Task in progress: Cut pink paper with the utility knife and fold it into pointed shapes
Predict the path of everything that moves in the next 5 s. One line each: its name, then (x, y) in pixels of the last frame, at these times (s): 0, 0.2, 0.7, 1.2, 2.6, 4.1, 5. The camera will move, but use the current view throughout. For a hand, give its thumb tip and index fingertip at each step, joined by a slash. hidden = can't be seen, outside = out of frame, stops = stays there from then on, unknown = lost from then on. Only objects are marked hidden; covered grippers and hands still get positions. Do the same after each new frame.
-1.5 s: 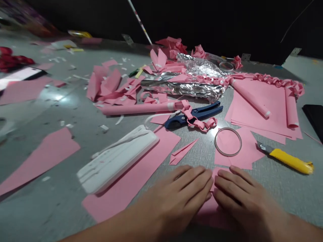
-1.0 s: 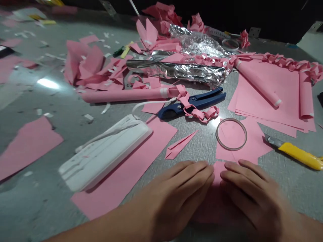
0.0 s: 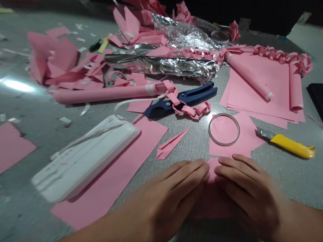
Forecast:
left hand: (197, 186)/(211, 174) (199, 187)/(212, 173) (198, 187)/(211, 173) (198, 187)/(213, 173) (192, 192)/(211, 178) (202, 205)/(215, 183) (196, 169)/(206, 171)
right hand: (225, 187)/(216, 190) (227, 188)/(216, 189) (228, 184)/(214, 184) (233, 183)/(214, 182) (223, 186)/(213, 187) (220, 187)/(211, 182) (223, 183)/(214, 185)

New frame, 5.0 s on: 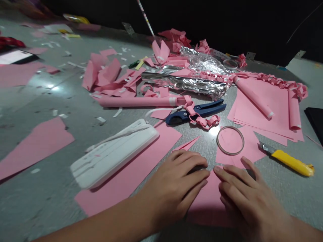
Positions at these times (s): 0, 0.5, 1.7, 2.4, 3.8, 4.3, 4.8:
small creased pink paper sheet: (212, 198) (212, 199) (218, 201) (219, 198) (222, 198) (220, 201) (218, 203)
left hand: (204, 174)/(212, 177) (202, 176)/(212, 178) (210, 196)/(216, 189) (214, 196)/(214, 189) (212, 202)/(215, 197) (218, 199)/(217, 190) (216, 198)/(215, 193)
right hand: (226, 191)/(218, 192) (229, 190)/(218, 193) (235, 177)/(226, 168) (228, 178)/(228, 163) (229, 181)/(230, 169) (237, 182)/(221, 178) (234, 195)/(220, 198)

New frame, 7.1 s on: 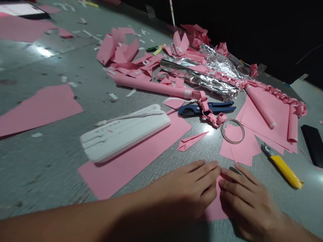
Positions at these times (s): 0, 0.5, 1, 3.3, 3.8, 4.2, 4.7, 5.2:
small creased pink paper sheet: (218, 197) (218, 198) (218, 197) (218, 197) (220, 199) (221, 198) (220, 195) (215, 185)
left hand: (211, 191)/(215, 185) (211, 190)/(217, 184) (209, 190)/(219, 182) (208, 190)/(216, 186) (217, 194)/(223, 181) (218, 200)/(224, 179) (218, 192)/(219, 179) (219, 189)/(219, 178)

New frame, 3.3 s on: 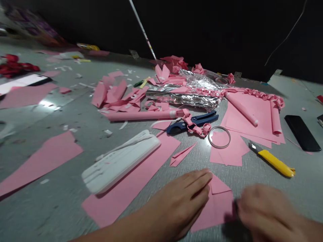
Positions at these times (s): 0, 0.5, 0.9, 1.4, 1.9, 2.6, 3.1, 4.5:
small creased pink paper sheet: (213, 203) (216, 205) (217, 203) (216, 200) (209, 192) (208, 172) (208, 171) (215, 171)
left hand: (203, 198)/(212, 193) (212, 201)/(217, 186) (215, 206)/(218, 184) (213, 198)/(213, 186) (212, 194)/(213, 184) (206, 195)/(212, 189) (202, 193)/(209, 191) (214, 188)/(209, 190)

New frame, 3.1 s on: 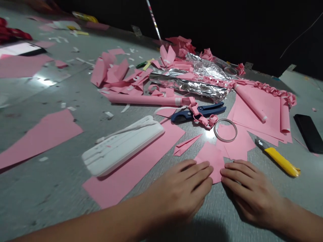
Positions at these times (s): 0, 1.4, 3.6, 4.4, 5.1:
small creased pink paper sheet: (212, 163) (219, 163) (213, 176) (214, 172) (229, 161)
left hand: (206, 184)/(212, 182) (218, 180)/(213, 182) unknown
right hand: (232, 187)/(218, 181) (230, 174)/(223, 176) (240, 184)/(229, 187) (234, 179)/(228, 183) (238, 178)/(232, 181)

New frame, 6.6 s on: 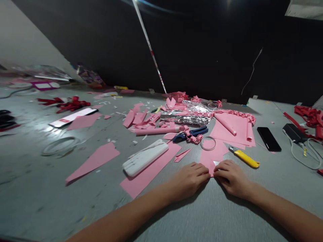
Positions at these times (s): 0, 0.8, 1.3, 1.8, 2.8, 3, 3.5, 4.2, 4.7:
small creased pink paper sheet: (209, 165) (215, 136) (212, 148) (210, 157) (209, 162) (209, 161) (209, 187) (211, 173) (211, 171)
left hand: (206, 178)/(209, 180) (217, 149)/(219, 151) unknown

